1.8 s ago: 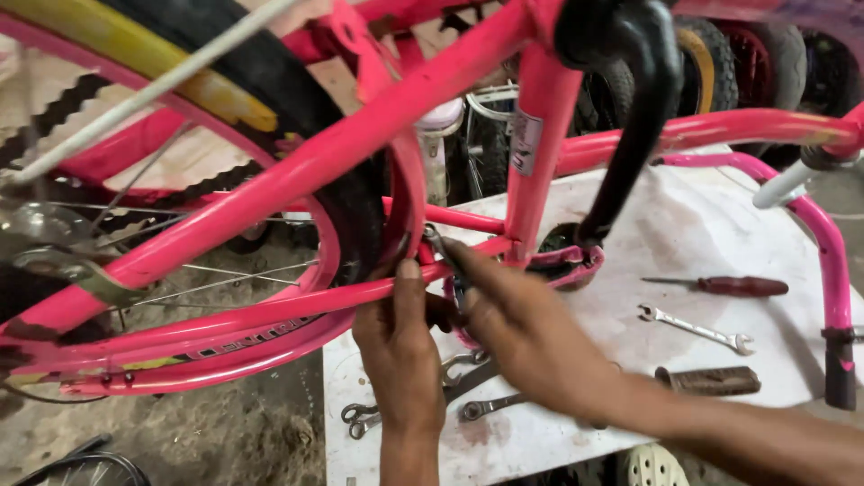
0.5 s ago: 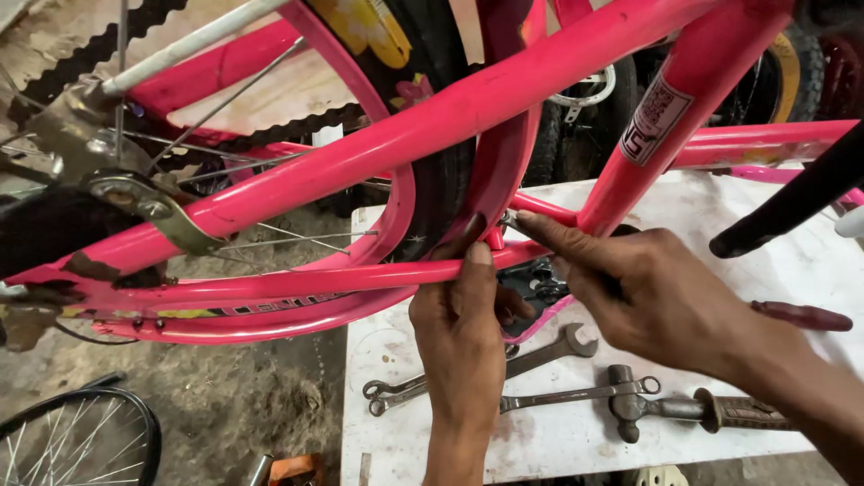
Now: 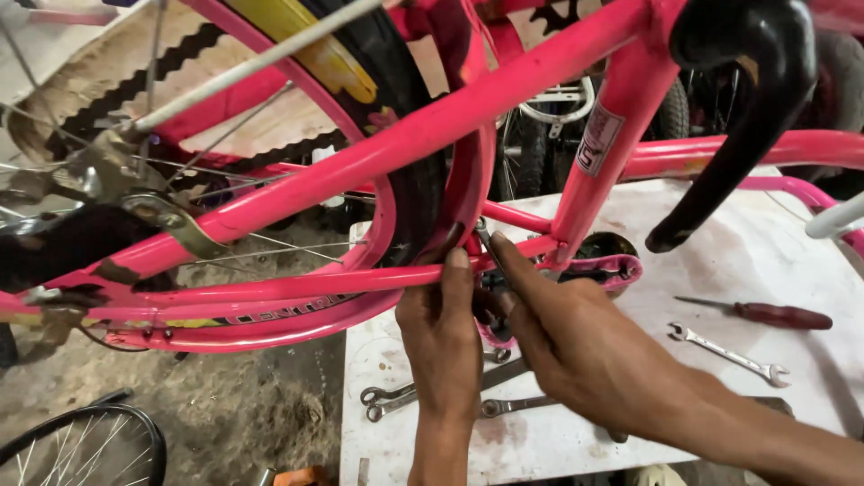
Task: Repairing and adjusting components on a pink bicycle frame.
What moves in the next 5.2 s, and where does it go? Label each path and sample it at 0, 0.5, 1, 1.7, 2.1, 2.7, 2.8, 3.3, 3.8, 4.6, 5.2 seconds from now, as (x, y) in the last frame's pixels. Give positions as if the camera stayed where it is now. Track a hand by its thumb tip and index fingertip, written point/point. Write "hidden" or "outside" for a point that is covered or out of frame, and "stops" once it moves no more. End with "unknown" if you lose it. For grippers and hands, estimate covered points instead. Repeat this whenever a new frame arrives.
small steel combination wrench: (489, 246) (507, 234) (498, 237) (488, 235) (486, 240) (494, 233) (493, 232) (488, 234) (487, 233) (509, 259) (499, 272)
left hand: (456, 258)/(468, 245) (447, 257)/(463, 246) (442, 260)/(453, 238) (436, 261)/(456, 256) (433, 263)/(455, 255) (459, 264)/(471, 255) (460, 263)/(470, 252) (460, 264)/(465, 248) (461, 264)/(464, 248) (458, 265)/(465, 252) (466, 263)/(476, 261)
right hand: (511, 312)/(495, 243) (532, 278)/(512, 225) (535, 275)/(497, 217) (572, 289)/(487, 220) (577, 290)/(490, 221) (593, 279)/(513, 217) (599, 279)/(514, 219) (597, 281)/(512, 226) (590, 291)/(513, 226) (540, 281)/(543, 305) (520, 295)/(498, 323)

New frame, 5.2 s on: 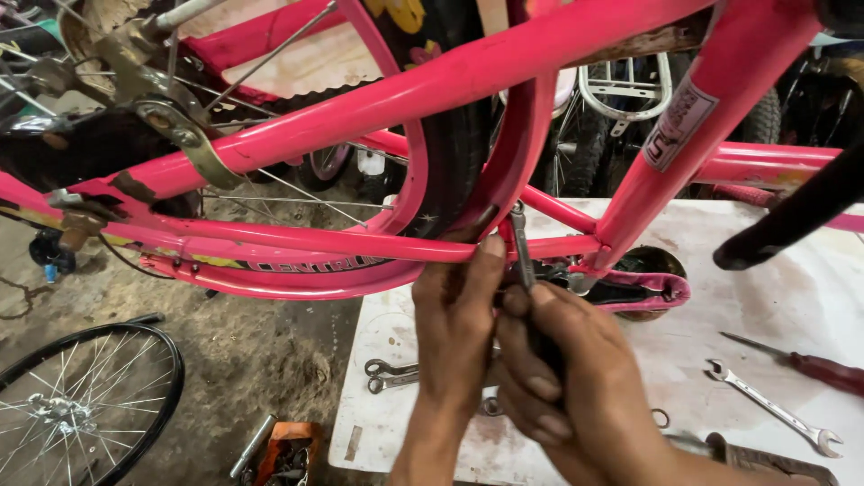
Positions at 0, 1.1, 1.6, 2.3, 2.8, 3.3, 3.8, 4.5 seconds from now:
small steel combination wrench: (524, 259) (559, 236) (555, 237) (531, 259) (580, 246) (563, 246) (558, 242) (543, 271)
left hand: (489, 245)/(502, 245) (489, 249)/(505, 233) (488, 244)/(502, 230) (501, 242)/(513, 229) (493, 246)/(508, 237) stops
right hand: (542, 289)/(512, 314) (598, 246)/(576, 291) (594, 242)/(572, 290) (544, 274)/(509, 338) (616, 258)/(593, 321) (599, 254)/(591, 302) (595, 250)/(582, 295) (570, 296)/(552, 371)

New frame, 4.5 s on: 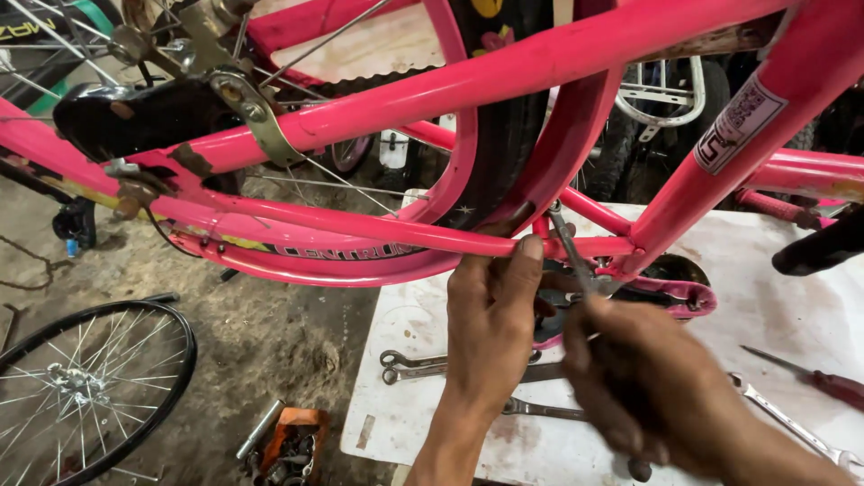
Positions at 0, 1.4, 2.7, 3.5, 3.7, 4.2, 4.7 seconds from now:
left hand: (534, 243)/(541, 226) (527, 248)/(539, 237) (521, 244)/(532, 229) (523, 241)/(530, 221) (526, 244)/(535, 233) (506, 241)/(533, 223) (495, 236)/(526, 233)
right hand: (604, 290)/(581, 366) (600, 312)/(616, 362) (617, 287)/(669, 329) (613, 270)/(645, 354) (615, 269)/(613, 376) (578, 275)/(567, 370) (587, 275)/(538, 335)

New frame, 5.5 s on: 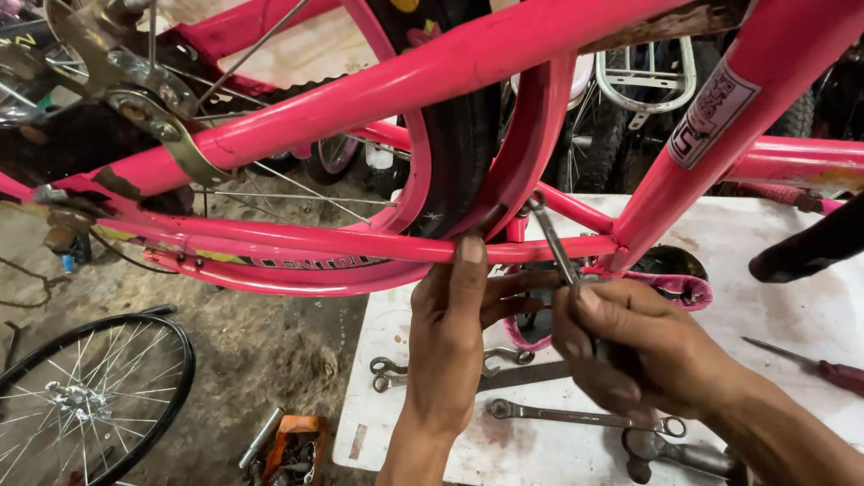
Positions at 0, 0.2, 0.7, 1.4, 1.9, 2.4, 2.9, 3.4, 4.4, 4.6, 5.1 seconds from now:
small steel combination wrench: (566, 266) (571, 256) (580, 251) (584, 253) (532, 274) (623, 255) (586, 256) (585, 248) (567, 262) (568, 260) (516, 267)
left hand: (468, 245)/(505, 224) (469, 246)/(510, 233) (474, 247)/(514, 238) (472, 248)/(512, 236) (478, 250)/(510, 269) (474, 252)/(511, 229) (473, 255)/(513, 233) (472, 254)/(514, 235) (478, 252)/(508, 260) (470, 251)/(500, 225) (489, 248)/(509, 279)
right hand: (581, 287)/(586, 353) (594, 274)/(593, 333) (615, 249)/(598, 302) (623, 255)/(605, 300) (549, 295)/(511, 334) (655, 278)/(617, 313) (626, 258)/(609, 309) (630, 256)/(598, 296) (590, 282)/(561, 322) (606, 269)/(589, 317) (534, 289)/(512, 325)

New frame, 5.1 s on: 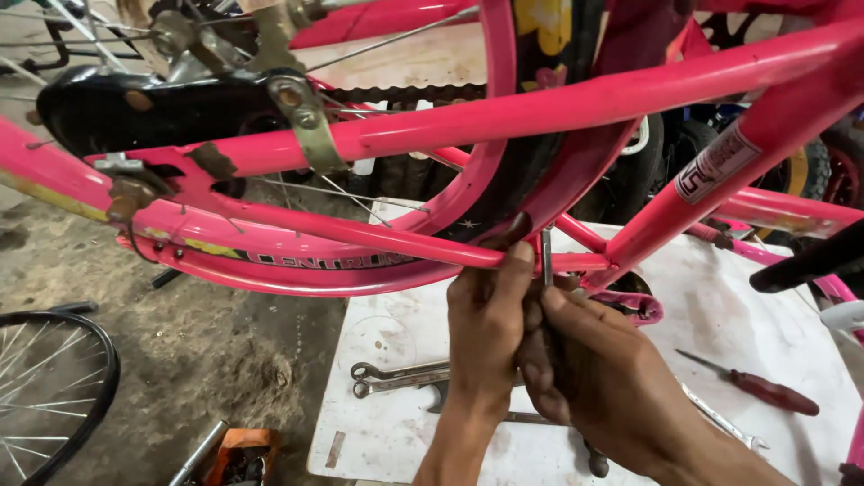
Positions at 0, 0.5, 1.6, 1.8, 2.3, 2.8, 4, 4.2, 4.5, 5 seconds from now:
small steel combination wrench: (547, 273) (596, 270) (581, 272) (583, 277) (653, 256) (596, 269) (649, 253) (595, 267) stops
left hand: (521, 255)/(532, 285) (525, 257)/(540, 261) (534, 250)/(544, 243) (537, 255)/(543, 242) (553, 252)/(563, 233) (556, 257)/(562, 237) (544, 261)/(553, 237) (544, 261)/(556, 246) stops
right hand: (564, 293)/(540, 326) (630, 280)/(611, 323) (607, 281)/(587, 325) (607, 288)/(582, 321) (664, 280)/(629, 308) (626, 278)/(612, 320) (666, 278)/(626, 315) (629, 280)/(606, 321) (626, 276)/(607, 316) (626, 271)/(604, 314)

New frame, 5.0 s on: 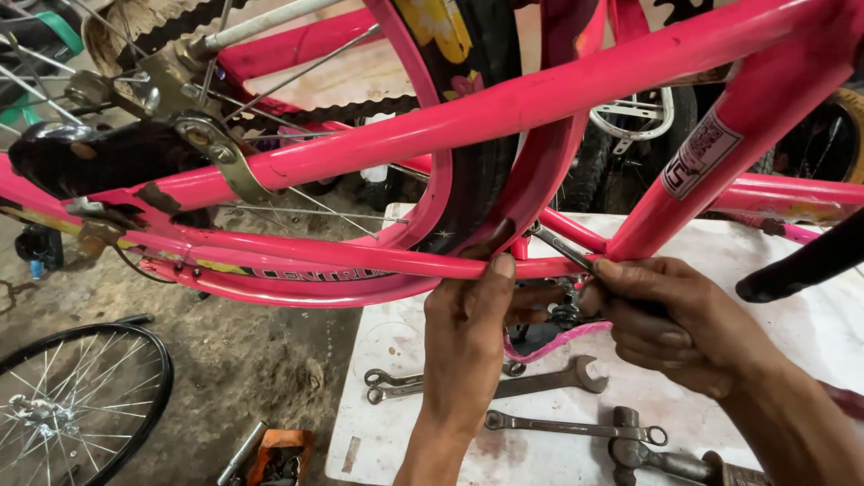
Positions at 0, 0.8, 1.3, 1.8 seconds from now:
small steel combination wrench: (575, 257) (567, 272) (559, 282) (553, 281)
right hand: (612, 262)/(589, 309) (604, 285)/(580, 329) (591, 295)/(573, 330) (574, 308)/(530, 338)

